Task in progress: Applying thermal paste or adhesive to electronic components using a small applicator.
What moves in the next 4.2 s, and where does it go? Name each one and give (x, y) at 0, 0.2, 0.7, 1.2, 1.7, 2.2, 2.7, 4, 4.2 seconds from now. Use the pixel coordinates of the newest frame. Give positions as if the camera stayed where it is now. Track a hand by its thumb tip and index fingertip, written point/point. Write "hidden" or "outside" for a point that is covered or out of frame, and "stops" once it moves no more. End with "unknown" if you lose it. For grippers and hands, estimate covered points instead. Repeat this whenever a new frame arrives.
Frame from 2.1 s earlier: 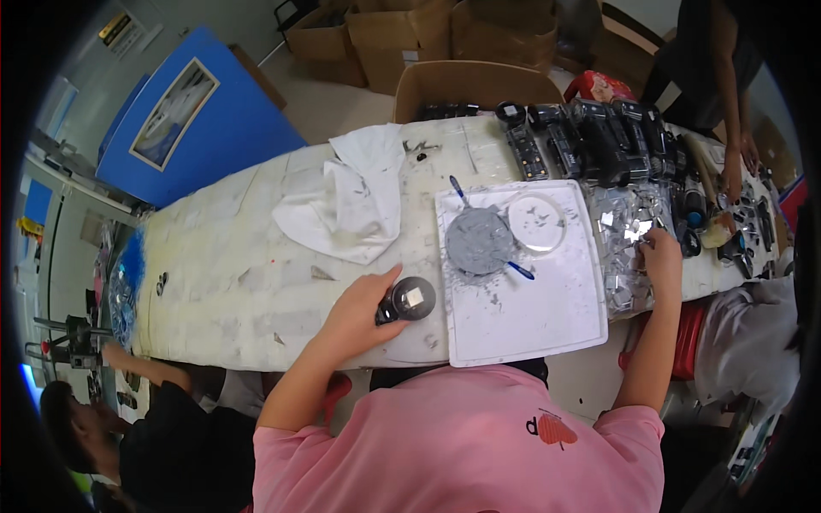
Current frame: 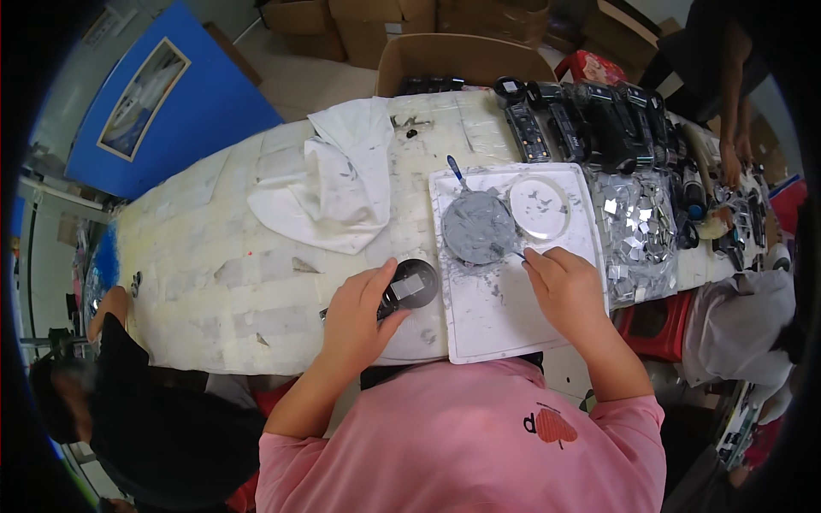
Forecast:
black handheld fan body: (382, 300) (386, 298) (385, 299) (385, 299) (385, 299) (385, 299) (386, 297) (241, 272) (249, 271)
blue-handled applicator: (517, 254) (524, 253) (511, 276) (487, 275) (425, 302) (490, 270) (465, 290) (513, 265) (513, 265)
small square metal plate: (400, 290) (403, 287) (403, 291) (399, 290) (401, 289) (408, 285) (416, 281) (242, 246) (247, 242)
left hand: (405, 313)/(391, 261) (410, 314)/(404, 280) (398, 308)/(396, 290) (396, 306)/(389, 288) (399, 305)/(380, 288) (412, 295)/(416, 281) (400, 316)/(406, 288) (249, 282)/(226, 265) (268, 281)/(241, 260)
right hand: (530, 270)/(531, 255) (534, 270)/(535, 262) (525, 297)/(523, 284) (506, 286)/(493, 285) (450, 319)/(437, 304) (503, 288)/(491, 277) (485, 305)/(474, 289) (576, 186)/(589, 159) (603, 143)/(618, 116)

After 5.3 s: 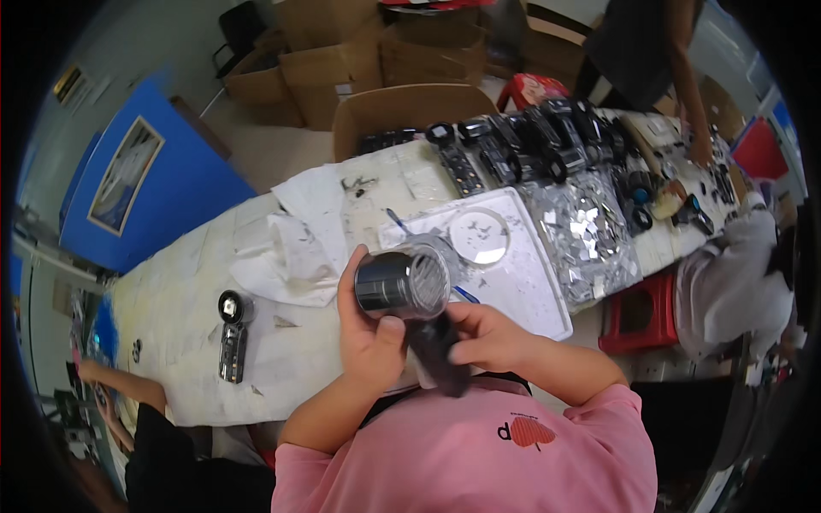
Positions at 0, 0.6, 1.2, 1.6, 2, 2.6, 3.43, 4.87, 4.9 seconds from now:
black handheld fan body: (417, 312) (339, 350) stops
blue-handled applicator: (459, 291) (459, 291) (459, 291) (459, 291) (459, 291) (459, 291) (470, 285) (432, 302) (434, 302)
small square metal plate: hidden hidden (363, 337) (406, 342) (363, 334) (360, 341) (363, 326) hidden hidden
left hand: (396, 326)/(353, 251) (364, 358)/(345, 335) (362, 353)/(353, 342) (409, 360)/(399, 341) (370, 349)/(360, 331) (361, 353)/(356, 346) (368, 338)/(364, 326) (376, 323)/(372, 307) (376, 323)/(374, 308)
right hand: (459, 349)/(423, 313) (576, 246)/(581, 240) (379, 336)/(370, 326) (408, 355)/(404, 337) (457, 336)/(453, 324) (388, 350)/(370, 336) (485, 302)/(486, 299) (446, 315)/(444, 308) (448, 315)/(446, 308)

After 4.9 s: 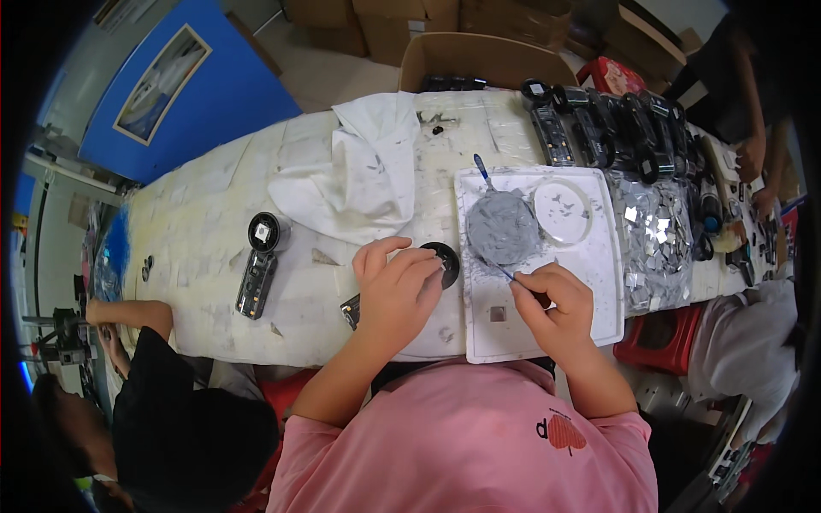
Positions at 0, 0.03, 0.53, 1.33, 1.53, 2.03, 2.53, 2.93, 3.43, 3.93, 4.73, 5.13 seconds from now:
black handheld fan body: (404, 282) (404, 282) (405, 282) (314, 266) (292, 266) stops
black handheld fan body: (546, 123) (546, 123) (546, 123) (546, 123) (545, 114) (470, 185) (399, 295) (412, 292) stops
blue-handled applicator: (503, 271) (504, 270) (472, 278) (527, 269) (527, 269) (527, 269) (527, 269) (527, 269) (529, 265) (532, 261) (519, 280) (464, 291)
small square metal plate: hidden hidden (436, 268) (321, 242) (296, 237) stops
small square metal plate: (498, 313) (498, 313) (498, 313) (498, 313) (498, 313) (498, 313) (498, 315) (411, 296) (413, 299) (419, 279) stops
left hand: (432, 279)/(434, 261) (432, 278)/(436, 263) (417, 308)/(422, 277) (317, 289)/(302, 265) (299, 285)/(278, 265) (408, 284)/(349, 224) (405, 323)/(383, 245) (408, 316)/(415, 294) (408, 313)/(412, 294) (415, 292)/(417, 273) (415, 297)/(410, 276) (411, 296)/(401, 279)
right hand: (515, 289)/(516, 281) (517, 290)/(518, 281) (492, 297)/(490, 284) (561, 235)/(564, 208) (543, 149)/(559, 133) (495, 230)/(504, 211) (503, 329)/(501, 311) (475, 301)/(475, 295) (476, 308)/(476, 289) (544, 282)/(544, 265) (532, 298)/(526, 286) (477, 309)/(471, 292)

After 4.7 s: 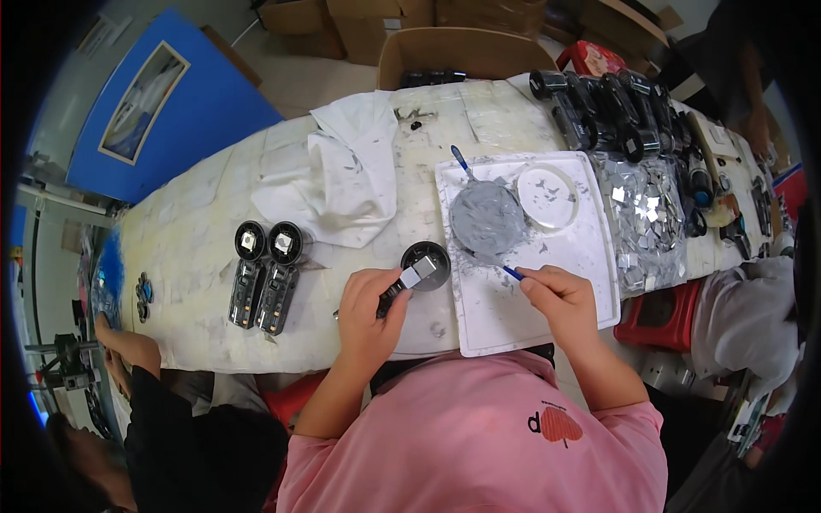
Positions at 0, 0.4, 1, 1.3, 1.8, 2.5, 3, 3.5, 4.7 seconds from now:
black handheld fan body: (395, 286) (395, 286) (395, 286) (397, 282) (394, 289) (313, 270) stops
black handheld fan body: (563, 108) (563, 108) (563, 108) (563, 108) (563, 108) (569, 103) (491, 132) (384, 284) (393, 302)
blue-handled applicator: (508, 269) (453, 285) (495, 259) (483, 269) (451, 286) (509, 264) (509, 264) (509, 264) hidden
small square metal plate: (409, 277) (412, 275) (422, 267) (427, 263) (425, 264) (319, 239) stops
left hand: (405, 294)/(398, 273) (402, 293)/(389, 277) (425, 280)/(430, 265) (416, 296)/(424, 270) (401, 313)/(392, 278) (321, 289)/(300, 265) (421, 285)/(367, 227) (391, 313)/(414, 278) (406, 311)/(395, 304)
right hand: (523, 287)/(516, 275) (468, 301)/(459, 285) (508, 280)/(503, 260) (498, 288)/(491, 270) (480, 304)/(465, 289) (554, 121)/(562, 106) (509, 189)/(527, 166) (643, 208)/(646, 192) (432, 293)/(429, 289)

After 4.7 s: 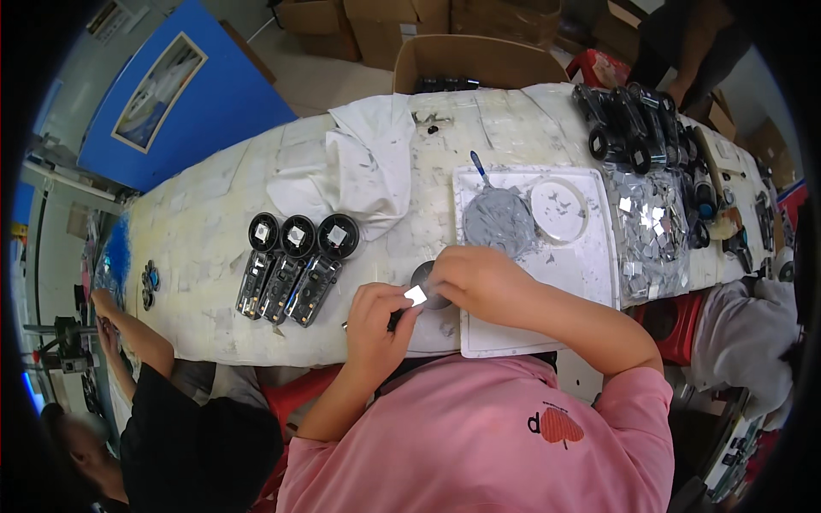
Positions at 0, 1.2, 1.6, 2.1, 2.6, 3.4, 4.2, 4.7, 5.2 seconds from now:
blue-handled applicator: hidden (534, 247) (536, 260) (542, 260) (529, 263) (528, 268) (454, 306) (454, 302) (474, 290)
small square metal plate: (416, 296) hidden (418, 302) (419, 301) (419, 301) (417, 300) (414, 295) (415, 295) (429, 285)
left hand: (415, 310)/(405, 302) (424, 289)/(418, 286) (416, 287)/(408, 283) (423, 286)/(421, 278) (428, 295)/(425, 285) (420, 316)/(420, 291) (410, 311)/(391, 297) (412, 311)/(383, 303) (412, 304)/(414, 284)
right hand: (442, 293)/(439, 288) (540, 271)/(542, 261) (549, 285)/(551, 282) (553, 278)/(554, 265) (542, 285)/(541, 271) (540, 290)/(541, 276) (479, 323)/(477, 311) (474, 324)/(469, 312) (494, 311)/(492, 297)

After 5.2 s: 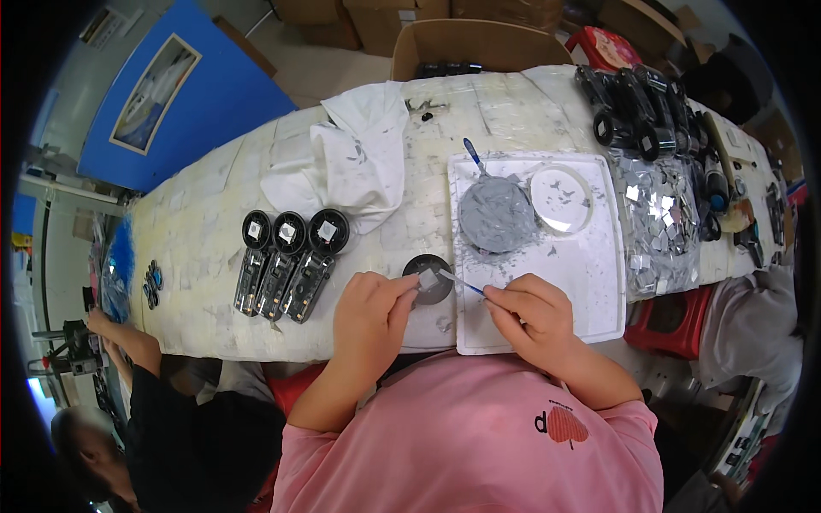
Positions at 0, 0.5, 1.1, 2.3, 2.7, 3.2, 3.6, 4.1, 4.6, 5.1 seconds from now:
black handheld fan body: (251, 262) (251, 262) (251, 262) (251, 262) (251, 262) (251, 262) (251, 262) (249, 261) (228, 264) (168, 276)
black handheld fan body: (280, 264) (280, 264) (280, 264) (280, 264) (280, 264) (280, 264) (280, 264) (278, 261) (255, 260) (179, 270)
black handheld fan body: (316, 264) (316, 264) (316, 264) (316, 264) (316, 264) (316, 264) (316, 264) (315, 262) (287, 251) (197, 259)
black handheld fan body: (398, 298) (398, 298) (398, 298) (402, 296) (401, 294) (402, 296) (400, 297) (347, 283) (316, 267) (215, 260)
blue-handled applicator: (470, 286) (432, 298) (485, 278) (520, 273) stops
small square metal plate: (254, 230) (254, 230) (254, 230) (254, 230) (254, 230) (254, 230) (254, 230) (251, 229) (226, 230) (161, 251)
small square metal plate: (287, 232) (287, 232) (287, 232) (287, 232) (287, 232) (287, 232) (287, 232) (285, 232) (256, 231) (175, 248)
small square metal plate: (327, 231) (327, 231) (327, 231) (327, 231) (327, 231) (327, 231) (327, 231) (325, 229) (290, 220) (195, 228)
small square metal plate: (425, 280) (408, 286) (429, 277) (421, 284) (423, 277) (422, 279) (423, 281) (360, 257) (324, 243) (213, 236)
left hand: (408, 298)/(409, 278) (401, 305)/(394, 285) (425, 296)/(422, 276) (413, 310)/(414, 274) (411, 307)/(415, 290) (423, 311)/(424, 292) (418, 311)/(426, 290) (362, 291)/(310, 256) (333, 278)/(273, 250) (235, 258)/(191, 257)
right hand: (492, 307)/(489, 293) (458, 321)/(449, 308) (505, 303)/(504, 288) (453, 307)/(441, 278) (451, 287)/(436, 263) (455, 287)/(436, 268) (455, 293)/(437, 267) (476, 301)/(459, 263) (481, 303)/(463, 263) (499, 295)/(490, 257)

